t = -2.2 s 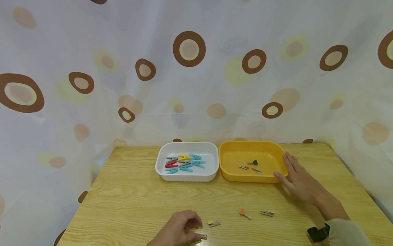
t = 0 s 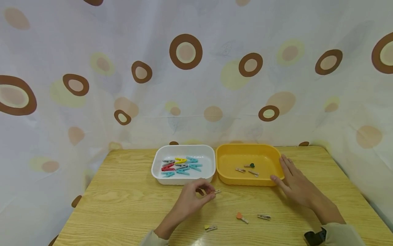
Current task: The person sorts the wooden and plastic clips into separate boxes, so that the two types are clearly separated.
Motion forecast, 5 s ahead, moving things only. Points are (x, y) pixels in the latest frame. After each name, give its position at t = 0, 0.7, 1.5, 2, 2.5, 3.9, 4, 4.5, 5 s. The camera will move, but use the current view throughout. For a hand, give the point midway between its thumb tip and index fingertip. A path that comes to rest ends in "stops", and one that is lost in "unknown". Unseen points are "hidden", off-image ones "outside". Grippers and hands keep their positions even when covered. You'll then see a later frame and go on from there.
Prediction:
wooden clip with orange decoration: (216, 193) (230, 170) (242, 158) (242, 157) (242, 158) hidden hidden (236, 162) (236, 162)
left hand: (220, 190) (234, 169) (244, 157) (244, 155) (243, 156) (240, 164) (241, 166) (234, 182) (225, 196)

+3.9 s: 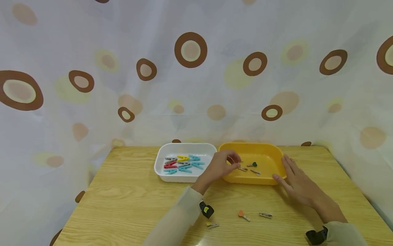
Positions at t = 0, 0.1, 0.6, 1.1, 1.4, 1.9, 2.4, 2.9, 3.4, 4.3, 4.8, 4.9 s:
wooden clip with yellow decoration: (212, 225) (212, 225) (212, 225) (212, 225) (212, 225) (212, 225) (213, 225) (213, 224) (214, 220) (227, 183) (235, 168) (237, 163)
left hand: (243, 163) (244, 165) (237, 180) (227, 194) (223, 202) (218, 216) (216, 223) (217, 222) (218, 217) (230, 183) (239, 166) (241, 164)

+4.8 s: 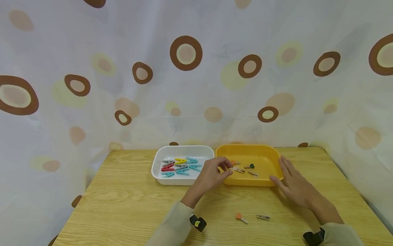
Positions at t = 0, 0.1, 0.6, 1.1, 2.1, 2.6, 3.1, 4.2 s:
wooden clip with yellow decoration: (232, 169) (234, 165) (243, 159) (244, 158) (245, 163) stops
left hand: (236, 168) (238, 165) (246, 159) (249, 158) (250, 157) (249, 160) (251, 167) (248, 201)

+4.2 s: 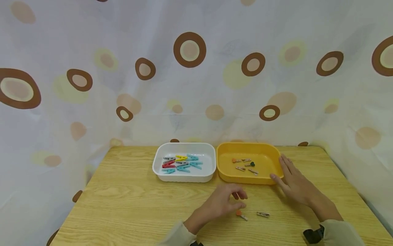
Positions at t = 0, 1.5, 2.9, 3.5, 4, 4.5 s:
wooden clip with orange decoration: (241, 215) (241, 213) (244, 167) (253, 164) (260, 166) (261, 166)
left hand: (248, 199) (243, 209) (246, 165) (256, 163) (262, 165) (264, 165)

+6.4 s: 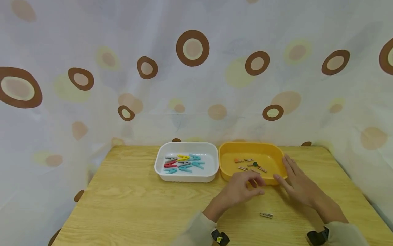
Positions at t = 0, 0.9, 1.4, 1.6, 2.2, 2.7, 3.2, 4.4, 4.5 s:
plain wooden clip: (266, 215) (267, 215) (267, 215) (266, 214) (266, 205) (255, 177) (252, 163) (245, 165) (245, 165)
left hand: (267, 187) (269, 211) (267, 211) (267, 211) (265, 202) (255, 176) (252, 162) (246, 159) (246, 158)

